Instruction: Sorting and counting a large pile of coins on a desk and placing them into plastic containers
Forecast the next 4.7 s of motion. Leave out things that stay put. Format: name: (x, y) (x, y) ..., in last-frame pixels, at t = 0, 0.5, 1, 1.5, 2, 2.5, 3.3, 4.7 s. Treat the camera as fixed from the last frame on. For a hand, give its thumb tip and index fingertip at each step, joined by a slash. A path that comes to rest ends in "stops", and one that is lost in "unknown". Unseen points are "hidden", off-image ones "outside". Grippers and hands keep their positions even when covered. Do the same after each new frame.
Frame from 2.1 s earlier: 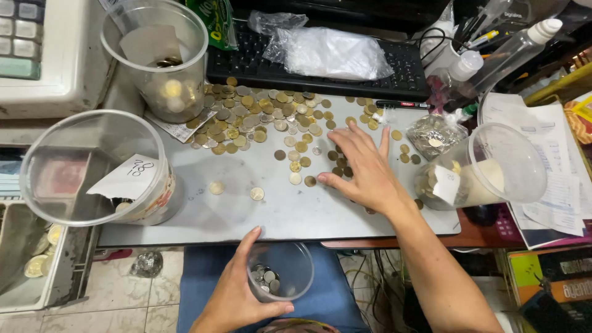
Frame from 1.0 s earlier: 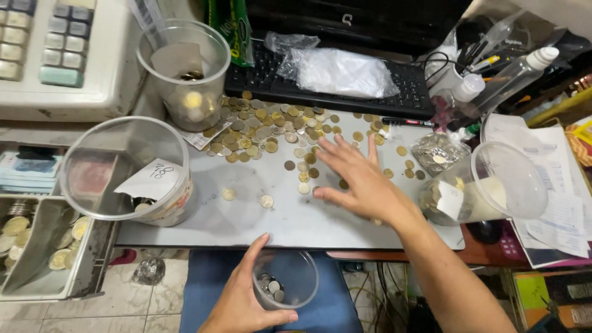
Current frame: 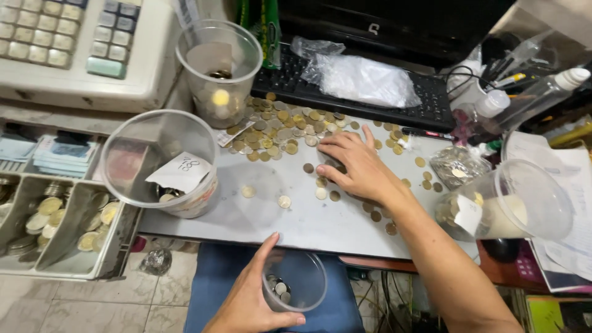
right hand: (318, 166)/(318, 148) (296, 217)/(290, 196) (285, 199)/(280, 158) (298, 197)/(297, 163) (313, 188)/(315, 164) (284, 175)/(290, 144) (277, 199)/(285, 169) (310, 179)/(314, 158)

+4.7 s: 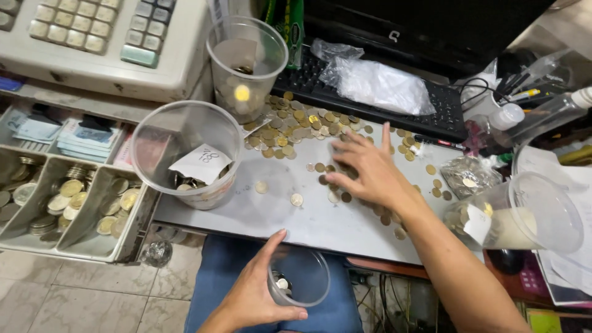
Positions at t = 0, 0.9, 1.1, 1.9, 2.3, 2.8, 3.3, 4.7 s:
clear plastic cup with silver coins: (297, 277) (295, 277) (295, 277) (277, 278) stops
single silver coin: (296, 199) (296, 199) (296, 199) (296, 199) (292, 207) (287, 218) (281, 230) hidden
left hand: (304, 317)/(283, 231) (303, 317)/(282, 233) (302, 318)/(283, 232) (287, 320)/(259, 230) (283, 313)/(256, 225) (285, 315)/(260, 227) stops
right hand: (325, 177)/(328, 158) (332, 173)/(328, 140) (351, 171)/(355, 152) (305, 200)/(295, 155) (310, 223)/(301, 187) (299, 210)/(296, 177) (292, 278)/(280, 250) (329, 194)/(329, 150)

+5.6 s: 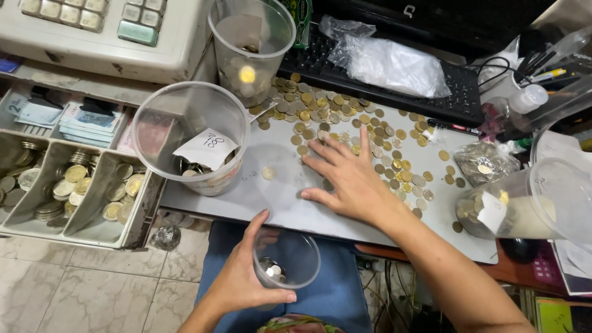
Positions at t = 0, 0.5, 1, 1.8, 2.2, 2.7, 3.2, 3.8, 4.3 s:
right hand: (299, 196)/(301, 158) (301, 206)/(301, 162) (295, 195)/(297, 140) (299, 172)/(293, 119) (311, 204)/(301, 169) (320, 280)/(302, 247) (322, 249)/(322, 206) (340, 232)/(343, 198) (273, 211)/(267, 173)

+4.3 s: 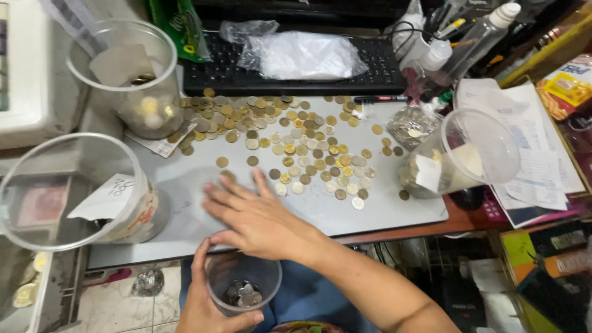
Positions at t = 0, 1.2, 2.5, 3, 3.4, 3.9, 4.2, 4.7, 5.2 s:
clear plastic cup with silver coins: (243, 282) (237, 283) (238, 284) (240, 283) (239, 283) (240, 285) (238, 286) (238, 286) (243, 261)
pile of loose gold and silver coins: (289, 139) (279, 137) (283, 141) (288, 145) (286, 150) (284, 148) (279, 155) stops
left hand: (261, 315)/(210, 236) (255, 322)/(210, 235) (251, 322)/(216, 236) (254, 318)/(217, 236) (255, 324)/(215, 237) (253, 325)/(216, 237) (251, 324)/(212, 237) (249, 324)/(214, 237) (239, 270)/(224, 236)
right hand: (210, 238)/(200, 200) (265, 209)/(252, 153) (251, 219)/(228, 168) (245, 212)/(230, 157) (277, 213)/(265, 165) (250, 198)/(245, 152) (192, 159)/(182, 106) (211, 158)/(196, 107) (201, 160)/(191, 116)

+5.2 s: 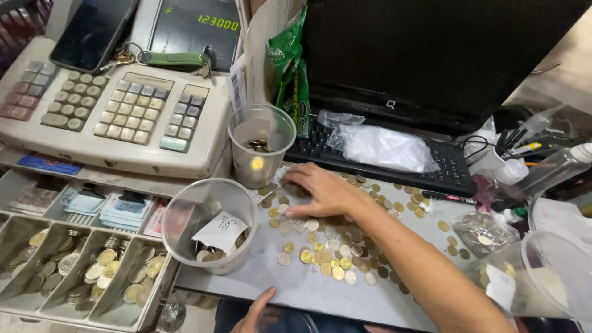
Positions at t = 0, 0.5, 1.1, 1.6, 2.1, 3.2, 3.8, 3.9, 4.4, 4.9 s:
clear plastic cup with silver coins: (287, 323) outside outside outside outside outside outside outside outside (298, 310)
pile of loose gold and silver coins: (344, 227) (348, 224) (349, 226) (352, 226) (351, 226) (357, 228) (359, 231) (360, 231) stops
left hand: (282, 330)/(273, 290) outside/(276, 288) outside/(274, 288) outside/(274, 289) outside/(274, 291) outside/(275, 291) outside/(251, 287) outside/(251, 287) outside/(246, 297) outside/(264, 263)
right hand: (287, 216)/(282, 177) (305, 242)/(299, 203) (277, 234)/(275, 191) (282, 237)/(273, 199) (283, 251)/(267, 207) (298, 246)/(294, 215) (284, 274)/(285, 241) (280, 293)/(281, 260) outside outside/(372, 307)

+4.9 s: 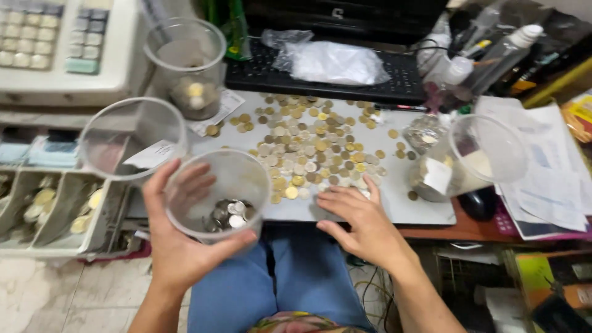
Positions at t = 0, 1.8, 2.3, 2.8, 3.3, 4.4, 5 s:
clear plastic cup with silver coins: (220, 200) (289, 40) (328, 38) (366, 58) (431, 103) (446, 112) (446, 112)
clear round plastic lid: (493, 150) (493, 150) (493, 150) (493, 150) (493, 150) (491, 161) (467, 142)
pile of loose gold and silver coins: (305, 146) (311, 146) (316, 147) (329, 153) (315, 137) (329, 134) (329, 134)
left hand: (253, 238)/(178, 161) (327, 12)/outside (357, 43)/outside (397, 63)/outside (463, 120)/(425, 54) (413, 89)/(403, 69) (512, 119)/(505, 102)
right hand: (317, 228)/(314, 205) (348, 157)/(370, 123) (336, 147)/(351, 117) (355, 151)/(386, 135) (350, 195)/(364, 166) (510, 151)/(511, 150) (486, 146)/(508, 151)

